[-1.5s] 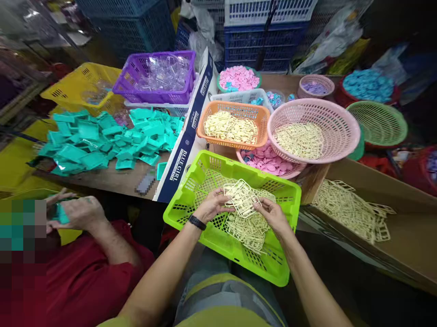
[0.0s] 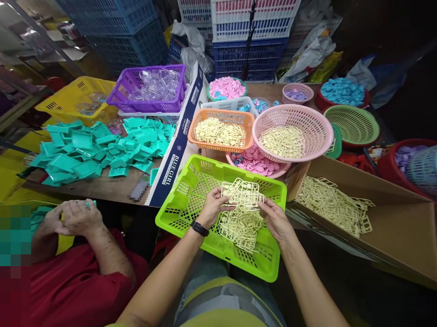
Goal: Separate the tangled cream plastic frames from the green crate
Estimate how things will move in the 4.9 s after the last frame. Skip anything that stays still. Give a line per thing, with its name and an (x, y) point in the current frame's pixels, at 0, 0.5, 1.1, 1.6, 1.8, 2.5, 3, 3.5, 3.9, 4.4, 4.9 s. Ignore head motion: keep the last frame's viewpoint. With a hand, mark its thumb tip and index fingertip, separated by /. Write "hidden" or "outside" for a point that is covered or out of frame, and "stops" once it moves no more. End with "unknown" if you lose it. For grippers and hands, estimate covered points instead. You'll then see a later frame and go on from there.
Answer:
cream plastic frame: (232, 194) (233, 192) (229, 187) (235, 188) (237, 189) hidden hidden (245, 192) (242, 188) (245, 188) (246, 182)
tangled cream plastic frames: (250, 197) (250, 196) (282, 161) (250, 181) (256, 185) (290, 201) (282, 200) (268, 194) (266, 189) (269, 188) (305, 186)
left hand: (233, 198)/(223, 194) (234, 198)/(225, 193) (229, 193)/(221, 188) (238, 192)/(229, 188) (239, 193)/(231, 189) (252, 213)/(246, 219) (251, 208)/(246, 208) (245, 195)/(242, 193) (246, 191)/(239, 186) (248, 192)/(241, 185) (247, 188)/(242, 181)
right hand: (258, 202)/(259, 198) (252, 200)/(256, 199) (287, 162)/(289, 160) (250, 183)/(251, 182) (258, 182)/(259, 180) (296, 200)/(297, 199) (289, 200)/(287, 197) (280, 194)/(277, 192) (279, 192)/(277, 190) (280, 191)/(281, 189) (311, 189)/(316, 189)

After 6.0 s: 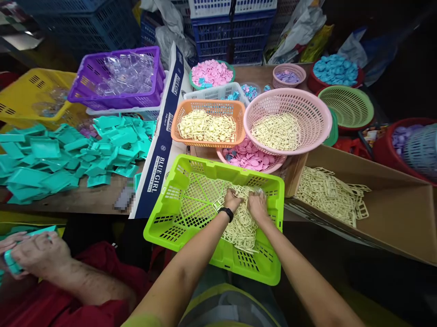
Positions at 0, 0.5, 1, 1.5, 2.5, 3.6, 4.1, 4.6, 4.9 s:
cream plastic frame: hidden (227, 191) (228, 193) (228, 198) (232, 194) (231, 194) (229, 191) (197, 125) hidden
cream plastic frame: hidden (252, 190) (257, 183) (237, 191) (347, 171) (256, 186) (252, 187) (221, 128) hidden
left hand: (245, 198)/(236, 194) (223, 197)/(218, 192) (224, 199)/(218, 194) (227, 198)/(219, 193) (233, 196)/(223, 190) (232, 199)/(227, 187) (229, 194)/(226, 186) (202, 127)/(200, 129) (206, 165)/(207, 163)
right hand: (254, 199)/(251, 195) (254, 192)/(253, 190) (263, 181)/(261, 181) (238, 190)/(243, 187) (333, 183)/(344, 185) (264, 191)/(265, 190) (261, 191)/(262, 191) (228, 134)/(229, 136) (242, 185)/(239, 184)

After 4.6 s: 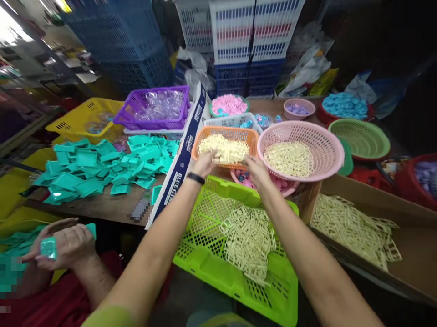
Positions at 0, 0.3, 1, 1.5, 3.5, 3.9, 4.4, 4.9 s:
cream plastic frame: hidden hidden hidden (262, 218) (248, 197) (237, 150) hidden hidden
left hand: (220, 150)/(218, 152) (219, 185)/(221, 182) (240, 219)/(236, 213) (236, 223)/(238, 218) (245, 219)/(244, 211) (230, 224)/(231, 218) (242, 244)/(243, 237) (216, 214)/(218, 206)
right hand: (242, 158)/(243, 159) (254, 208)/(251, 207) (259, 218)/(258, 218) (268, 219)/(267, 218) (251, 197)/(252, 198) (254, 149)/(244, 151) (256, 229)/(258, 225) (252, 228)/(252, 225)

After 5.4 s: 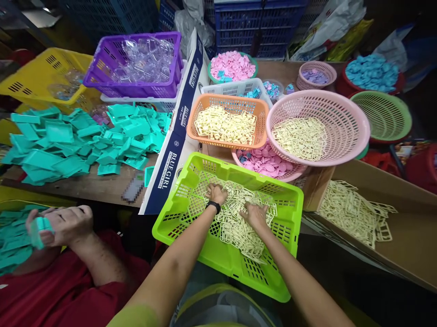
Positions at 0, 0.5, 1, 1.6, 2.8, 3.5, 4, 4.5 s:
cream plastic frame: hidden (225, 193) (221, 203) (230, 153) hidden hidden hidden hidden
cream plastic frame: hidden hidden (260, 216) (247, 168) hidden hidden hidden hidden
left hand: (225, 193)/(224, 190) (225, 191)/(220, 192) (215, 198)/(210, 199) (225, 152)/(218, 151) (220, 211)/(220, 210) (163, 218)/(156, 211) (142, 219)/(126, 208) unknown
right hand: (244, 212)/(244, 211) (249, 214)/(248, 212) (246, 202)/(250, 207) (237, 152)/(240, 155) (239, 210)/(240, 204) (259, 200)/(264, 199) (266, 204)/(270, 202) (249, 194)/(253, 195)

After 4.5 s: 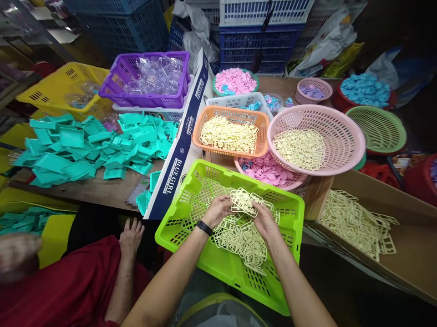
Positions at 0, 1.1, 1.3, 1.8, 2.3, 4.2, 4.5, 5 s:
tangled cream plastic frames: hidden hidden hidden (225, 211) (221, 208) (224, 214) (226, 204) (249, 205)
right hand: (251, 202)/(254, 202) (240, 204)/(245, 201) (249, 204)/(252, 202) (240, 206)/(241, 202) (237, 210)/(240, 202) (231, 207)/(235, 210) (237, 205)/(239, 209) (260, 204)/(256, 210)

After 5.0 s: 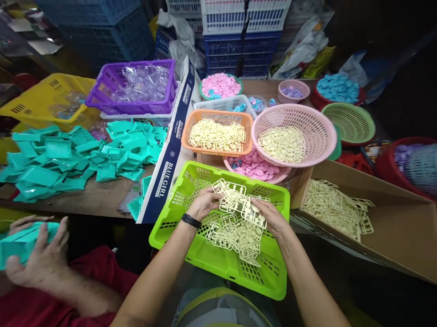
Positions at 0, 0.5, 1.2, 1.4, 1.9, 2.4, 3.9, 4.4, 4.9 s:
cream plastic frame: hidden hidden (274, 220) (263, 203) (232, 144) (249, 172) hidden hidden hidden
cream plastic frame: hidden hidden hidden (236, 212) (235, 206) (234, 201) hidden hidden hidden
cream plastic frame: hidden hidden hidden hidden hidden hidden (240, 206) (223, 203) (233, 201)
left hand: (224, 196)/(221, 192) (306, 193)/(309, 191) unknown

